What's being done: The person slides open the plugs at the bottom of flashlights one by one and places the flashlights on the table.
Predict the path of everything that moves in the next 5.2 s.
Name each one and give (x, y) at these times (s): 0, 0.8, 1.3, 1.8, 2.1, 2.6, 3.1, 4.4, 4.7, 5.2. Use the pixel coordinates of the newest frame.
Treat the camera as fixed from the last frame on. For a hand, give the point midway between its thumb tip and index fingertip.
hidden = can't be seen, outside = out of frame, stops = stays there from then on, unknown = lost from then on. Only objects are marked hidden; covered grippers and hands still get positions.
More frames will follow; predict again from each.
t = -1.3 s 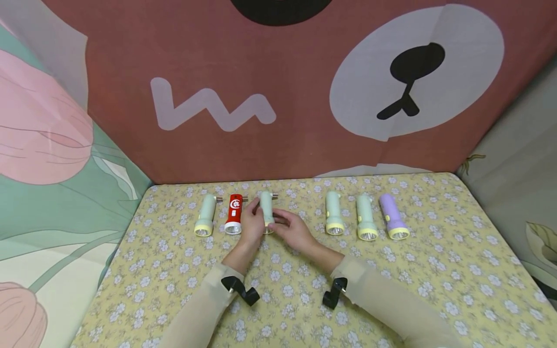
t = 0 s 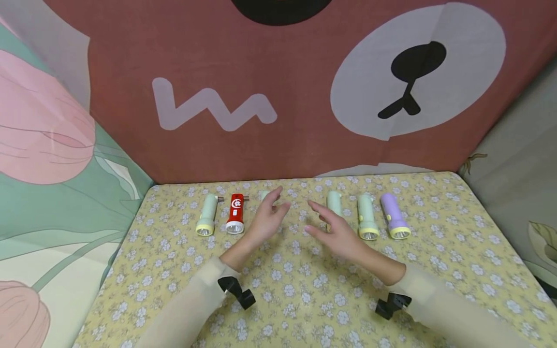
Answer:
left hand: (288, 193) (318, 192) (326, 193) (329, 195) (332, 197) (334, 199) (334, 200) (334, 197) (334, 195) (330, 193)
right hand: (309, 214) (338, 215) (340, 216) (341, 218) (340, 218) (339, 216) (339, 216) (336, 214) (336, 212) (332, 210)

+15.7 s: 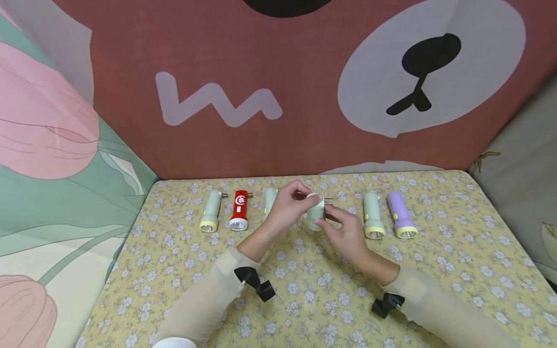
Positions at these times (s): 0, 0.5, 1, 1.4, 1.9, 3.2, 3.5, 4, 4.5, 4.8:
mint green flashlight: (315, 211) (315, 210) (317, 207) (317, 207) (317, 208) (317, 201) stops
left hand: (319, 198) (319, 196) (320, 196) (319, 198) (319, 198) (317, 180) (316, 180) (316, 182) (315, 186) (312, 187)

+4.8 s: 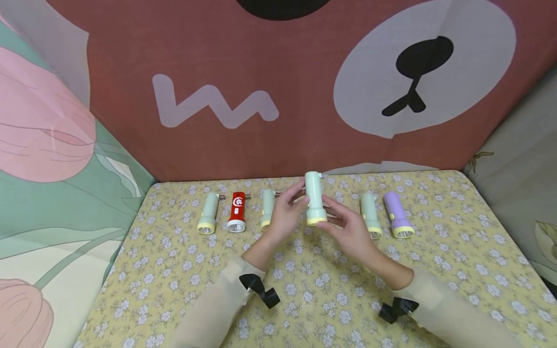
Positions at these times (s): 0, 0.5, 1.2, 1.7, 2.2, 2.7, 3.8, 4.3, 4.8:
mint green flashlight: (314, 198) (312, 202) (307, 205) stops
left hand: (310, 188) (306, 192) (303, 197) stops
right hand: (321, 209) (317, 211) stops

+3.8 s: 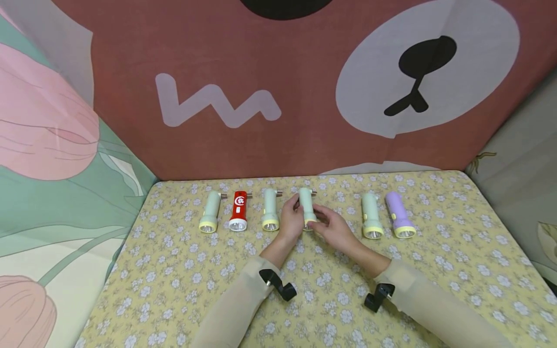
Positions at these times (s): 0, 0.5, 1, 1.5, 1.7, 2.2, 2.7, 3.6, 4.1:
left hand: (303, 198) (302, 198) (303, 198) (313, 198) (318, 198) (337, 198) (354, 194) (365, 198) (371, 202)
right hand: (312, 213) (311, 213) (315, 213) (321, 220) (330, 222) (355, 224) (374, 219) stops

